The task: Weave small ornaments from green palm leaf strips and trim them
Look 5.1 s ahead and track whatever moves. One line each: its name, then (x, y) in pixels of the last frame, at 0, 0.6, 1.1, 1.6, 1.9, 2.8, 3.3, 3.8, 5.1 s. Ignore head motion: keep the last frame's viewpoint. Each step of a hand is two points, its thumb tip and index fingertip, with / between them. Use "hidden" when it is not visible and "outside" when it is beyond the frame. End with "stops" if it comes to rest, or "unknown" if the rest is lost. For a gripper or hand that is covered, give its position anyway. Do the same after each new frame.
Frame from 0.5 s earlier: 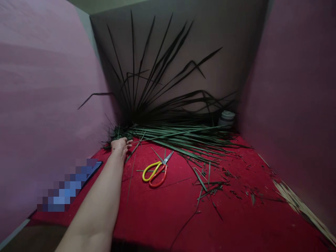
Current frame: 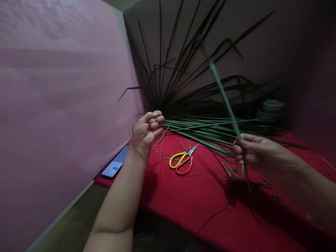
long green palm leaf strip: (231, 113) (221, 135) (214, 128) (211, 133) (220, 133) (216, 134) (215, 133) (220, 136) (224, 136)
left hand: (154, 117)/(157, 118) (139, 186)/(145, 179) (229, 137)/(225, 140) (210, 121)/(209, 124) (227, 140)/(228, 139) (224, 139)/(219, 140) (222, 135)/(220, 136) (227, 139)/(226, 141) (229, 142)/(229, 144)
right hand: (240, 142)/(242, 141) (230, 151)/(232, 151) (227, 151)/(230, 155) (228, 157)/(229, 159) (229, 155)/(231, 159) (227, 155)/(230, 158) (227, 156)/(229, 159) (230, 152)/(230, 154) (233, 152)/(233, 153)

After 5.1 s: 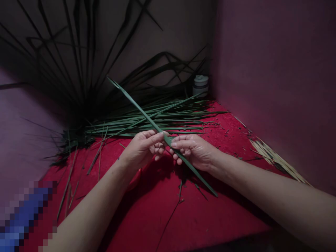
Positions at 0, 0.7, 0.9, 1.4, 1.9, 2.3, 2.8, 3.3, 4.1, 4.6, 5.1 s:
long green palm leaf strip: (159, 130) (163, 134) (164, 134) (167, 134) (165, 135) (158, 127) (153, 130) (160, 123) (179, 127) (168, 138) (177, 131)
left hand: (166, 136)/(168, 136) (172, 148)/(170, 150) (172, 149)/(169, 149) (172, 144)/(170, 147) (173, 147)/(170, 149) (170, 146)/(166, 149) (161, 147)/(159, 149) (159, 153)/(153, 155) (187, 179)/(182, 176) (173, 199)/(167, 217) (63, 219)/(70, 207)
right hand: (172, 146)/(173, 146) (171, 147)/(174, 145) (171, 147)/(174, 145) (173, 146)/(177, 144) (171, 146)/(173, 144) (169, 143)/(171, 143) (163, 144)/(164, 143) (162, 140)/(167, 136) (175, 137)/(180, 136) (161, 150)/(169, 150) (173, 139)/(176, 139)

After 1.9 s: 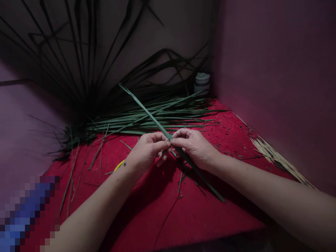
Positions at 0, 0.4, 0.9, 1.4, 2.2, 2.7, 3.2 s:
long green palm leaf strip: (165, 132) (158, 124) (153, 127) (160, 120) (178, 124) (167, 135) (177, 128)
left hand: (173, 144)/(170, 146) (169, 143)/(165, 146) (160, 144)/(158, 145) (159, 149)/(153, 151) (186, 176)/(181, 172) (171, 195)/(166, 212) (65, 212)/(71, 200)
right hand: (171, 143)/(173, 141) (169, 140)/(171, 140) (163, 141)/(164, 140) (162, 136)/(167, 133) (175, 135)/(180, 133) (160, 147)/(168, 147) (173, 136)/(176, 136)

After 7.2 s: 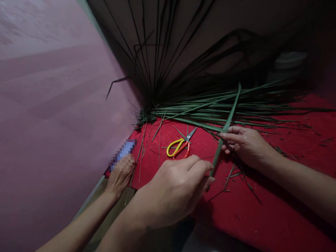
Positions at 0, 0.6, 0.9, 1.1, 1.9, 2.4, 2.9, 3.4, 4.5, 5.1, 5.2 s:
long green palm leaf strip: (228, 124) (227, 123) (225, 124) (225, 125) (225, 125) (224, 126) (224, 126) (224, 127) (218, 121) (162, 110) (166, 108)
left hand: (209, 179)/(214, 172) (188, 121)/(190, 123) (195, 127)/(197, 127) (195, 127)/(197, 127) (195, 127)/(197, 127) (194, 127)/(196, 128) (195, 127)/(197, 128) (195, 127)/(197, 128) (195, 127)/(196, 129) (177, 126)/(183, 132) unknown
right hand: (218, 135)/(223, 136) (218, 135)/(223, 135) (216, 135)/(221, 138) (217, 135)/(221, 137) (217, 135)/(222, 138) (216, 136)/(222, 137) (216, 136)/(221, 137) (216, 137)/(223, 138) (205, 128)/(207, 128) (144, 129)/(149, 134) (152, 123)/(156, 130)

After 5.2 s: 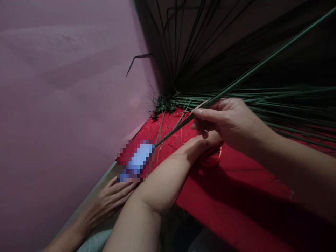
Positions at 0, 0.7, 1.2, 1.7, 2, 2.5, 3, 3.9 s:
long green palm leaf strip: (223, 93) (329, 123) (333, 123) (303, 129) (283, 124) (267, 120) (260, 112) (232, 101)
scissors with yellow and orange handles: hidden (206, 137) (200, 134) (209, 134) (212, 133) (210, 132) (206, 134) (206, 134)
right hand: (192, 112)/(196, 123) (302, 138)/(315, 131) (302, 136)/(308, 132) (296, 142)/(288, 140) (294, 147)/(286, 148) (280, 150)/(267, 137) (282, 157)/(280, 161) (284, 159)/(291, 165)

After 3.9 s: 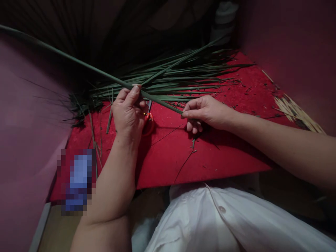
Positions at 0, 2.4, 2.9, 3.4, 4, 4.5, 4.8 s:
long green palm leaf strip: (123, 83) (150, 94) (146, 92) (140, 86) (129, 82) (169, 83) (183, 72)
left hand: (140, 87)/(138, 90) (163, 98)/(165, 101) (163, 98)/(165, 101) (156, 91)/(158, 92) (144, 83)/(146, 86) (139, 120)/(135, 119) (146, 123)/(145, 125)

